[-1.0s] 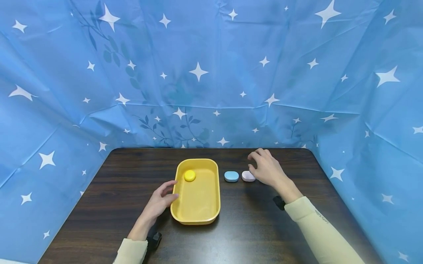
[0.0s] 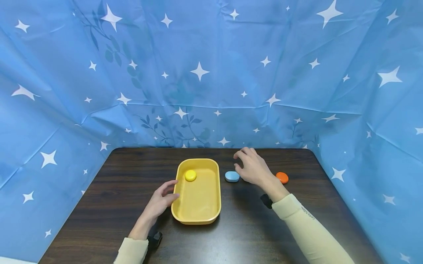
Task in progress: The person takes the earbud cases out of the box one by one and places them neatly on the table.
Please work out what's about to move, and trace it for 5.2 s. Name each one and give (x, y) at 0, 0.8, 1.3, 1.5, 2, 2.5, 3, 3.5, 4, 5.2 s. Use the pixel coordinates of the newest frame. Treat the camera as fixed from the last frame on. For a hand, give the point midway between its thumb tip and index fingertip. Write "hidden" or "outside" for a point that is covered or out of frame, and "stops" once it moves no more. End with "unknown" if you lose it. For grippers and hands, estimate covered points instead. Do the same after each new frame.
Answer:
right hand: (238, 162) (226, 167) (218, 169) (215, 169) (208, 171) (203, 172) (198, 173) (196, 175) (193, 176) (189, 182)

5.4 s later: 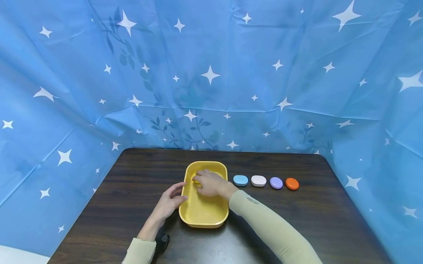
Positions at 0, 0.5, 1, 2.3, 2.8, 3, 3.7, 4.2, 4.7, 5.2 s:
yellow earbud case: (198, 180) (200, 184) (203, 188) (206, 188) (209, 187) (210, 188) (216, 187) (222, 186) (228, 184) (234, 183)
right hand: (198, 186) (199, 189) (202, 193) (206, 192) (209, 192) (209, 191) (216, 192) (221, 190) (227, 187) (233, 186)

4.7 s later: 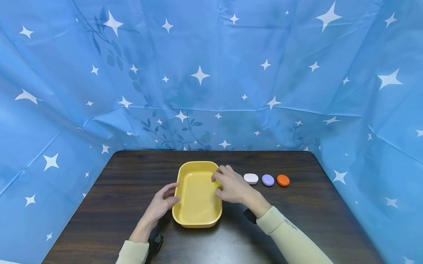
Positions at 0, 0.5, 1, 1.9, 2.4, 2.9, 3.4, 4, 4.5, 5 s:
yellow earbud case: (220, 183) (226, 181) (232, 180) (246, 179) (252, 178) (258, 177) (265, 177) (273, 176) (279, 176) (286, 176)
right hand: (219, 186) (226, 185) (231, 184) (244, 182) (251, 181) (256, 179) (264, 180) (271, 178) (279, 178) (284, 178)

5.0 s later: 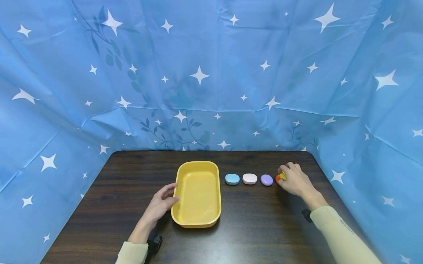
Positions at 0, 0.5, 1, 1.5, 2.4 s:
yellow earbud case: (285, 176) (291, 176) (295, 178) stops
right hand: (283, 177) (290, 178) (295, 180) stops

